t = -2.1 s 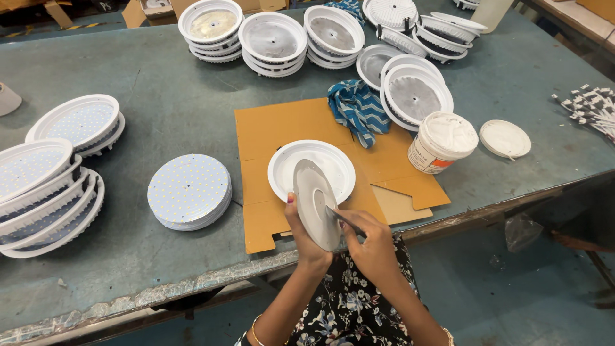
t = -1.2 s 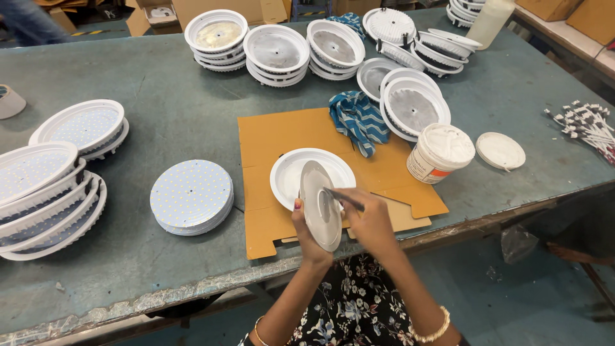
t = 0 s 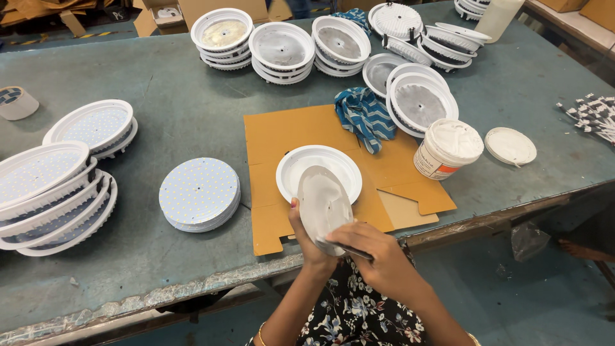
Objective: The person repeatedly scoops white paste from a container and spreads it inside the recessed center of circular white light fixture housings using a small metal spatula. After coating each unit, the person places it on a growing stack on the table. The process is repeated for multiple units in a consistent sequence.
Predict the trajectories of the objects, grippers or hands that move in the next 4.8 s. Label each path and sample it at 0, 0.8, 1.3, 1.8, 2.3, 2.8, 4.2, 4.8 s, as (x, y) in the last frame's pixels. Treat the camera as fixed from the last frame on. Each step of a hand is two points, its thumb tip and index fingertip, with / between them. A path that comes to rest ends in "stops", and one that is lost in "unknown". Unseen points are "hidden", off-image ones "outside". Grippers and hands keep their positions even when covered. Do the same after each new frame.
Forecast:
small metal spatula: (348, 249) (359, 199) (369, 207) (368, 224) (370, 211) (333, 239) (349, 223) (383, 205)
round LED board with metal back: (325, 210) (339, 219) (329, 214) (327, 205) (338, 209) (334, 208) (333, 222) (306, 193)
left hand: (291, 206)/(321, 189) (300, 202)/(335, 189) (289, 201)/(322, 185) (294, 200)/(319, 183) (318, 209)/(329, 181) (301, 202)/(337, 195) (297, 206)/(334, 194) (271, 187)/(302, 168)
right hand: (352, 248)/(333, 231) (361, 201)/(351, 187) (372, 216)/(360, 201) (364, 229)/(359, 220) (363, 210)/(360, 210) (341, 244)/(332, 221) (369, 232)/(351, 213) (385, 211)/(381, 201)

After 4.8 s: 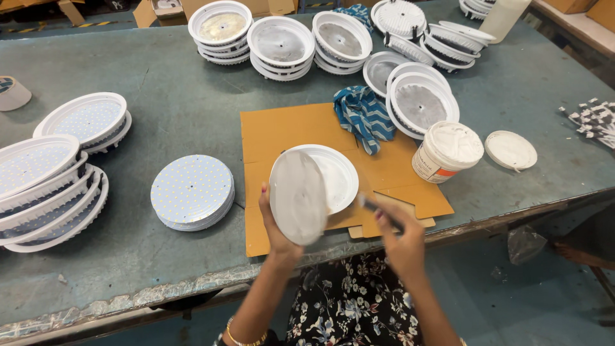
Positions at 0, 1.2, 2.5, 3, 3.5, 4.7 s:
small metal spatula: (379, 210) (400, 175) hidden hidden hidden (371, 186)
round LED board with metal back: (298, 197) (322, 178) outside outside outside hidden
round white light housing: (320, 179) (321, 179) outside outside outside hidden
left hand: (263, 190)/(296, 170) (297, 189)/(278, 177) outside outside (162, 237)/(112, 187) (406, 97)/(383, 80)
right hand: (381, 216)/(377, 206) (401, 178)/(414, 163) unknown

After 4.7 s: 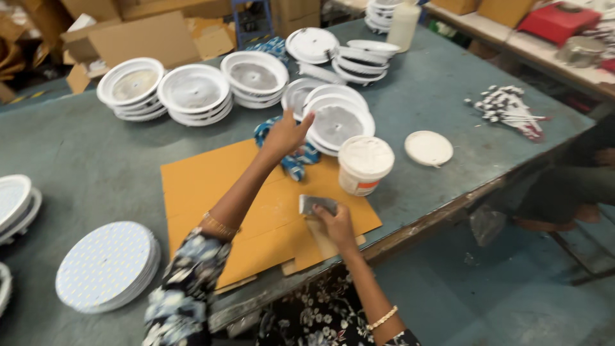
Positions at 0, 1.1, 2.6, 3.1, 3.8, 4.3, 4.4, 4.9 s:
small metal spatula: (316, 205) (324, 202) (327, 202) stops
round white light housing: (337, 124) (248, 192) (248, 225) stops
left hand: (317, 113)/(295, 101) (213, 216)/(213, 204) (295, 271)/(291, 271) (284, 314)/(283, 316) (190, 289)/(200, 287) (200, 284)/(201, 284) stops
right hand: (316, 206)/(315, 203) (325, 203)/(323, 202) (327, 202)/(326, 198) (329, 201)/(329, 196) stops

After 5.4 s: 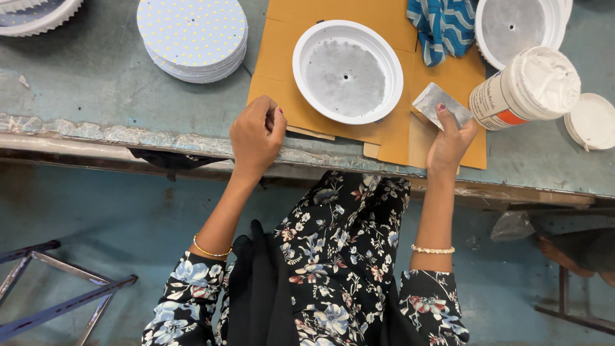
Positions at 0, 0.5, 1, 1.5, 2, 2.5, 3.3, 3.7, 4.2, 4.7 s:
small metal spatula: (440, 107) (440, 106) (441, 109) (431, 110) (420, 111) (553, 68) (576, 60) (579, 61) (602, 60) (606, 38)
round white light housing: (348, 72) (348, 72) (348, 72) (348, 72) (332, 78) (336, 82) (338, 77) (335, 66) (336, 67) (350, 77)
left hand: (279, 109)/(274, 117) (283, 112)/(274, 125) (289, 119)/(278, 133) (280, 110)/(272, 123) (313, 42)/(310, 51) (314, 40)/(322, 35) (311, 29)/(329, 23) (304, 26)/(320, 17) (307, 23)/(318, 26) (321, 32)/(332, 44)
right hand: (441, 107)/(449, 98) (442, 107)/(458, 95) (442, 110)/(458, 98) (434, 113)/(446, 106) (419, 111)/(419, 106) (539, 82)/(545, 69) (567, 64)/(566, 54) (568, 62)/(582, 48) (609, 68)/outside (614, 43)/outside

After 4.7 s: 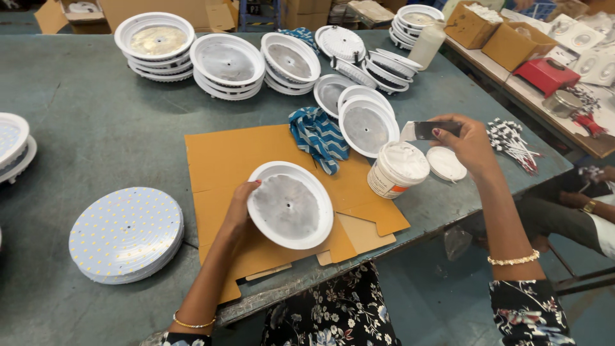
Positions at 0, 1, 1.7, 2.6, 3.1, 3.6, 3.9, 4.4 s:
small metal spatula: (429, 131) (305, 195) (308, 178) (314, 231) (315, 207) (304, 223) (315, 191) (325, 183)
round white light housing: (290, 205) (299, 204) stops
left hand: (254, 182)/(264, 185) (266, 181)/(278, 171) (278, 184)/(283, 167) (274, 180)/(283, 167) (278, 184)/(282, 168) (276, 190)/(280, 168) stops
right hand: (434, 132)/(430, 123) (321, 224)/(306, 206) (306, 173)/(312, 180) (331, 235)/(308, 232) (331, 219)/(320, 207) (306, 222)/(309, 221) (327, 201)/(317, 192) (327, 190)/(325, 183)

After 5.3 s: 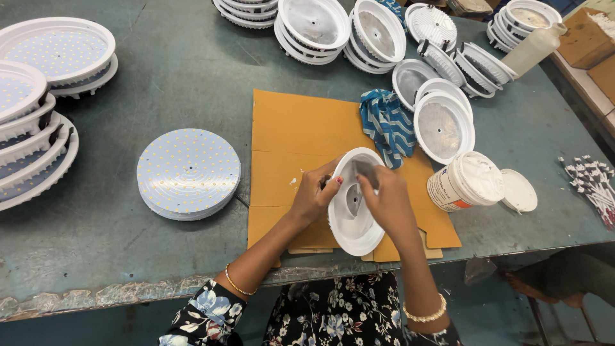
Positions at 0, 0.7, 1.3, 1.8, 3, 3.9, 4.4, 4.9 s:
small metal spatula: (364, 172) (357, 186) (367, 187) (375, 192) (350, 183) (369, 226) (370, 182) (376, 181)
left hand: (339, 179)/(348, 156) (337, 177)/(346, 156) (333, 177)/(343, 156) (331, 177)/(340, 156) (327, 177)/(338, 158) stops
right hand: (360, 179)/(363, 174) (367, 200)/(355, 184) (373, 196)/(364, 182) (380, 202)/(372, 189) (350, 194)/(346, 182) (369, 238)/(365, 217) (373, 192)/(372, 176) (371, 186)/(374, 192)

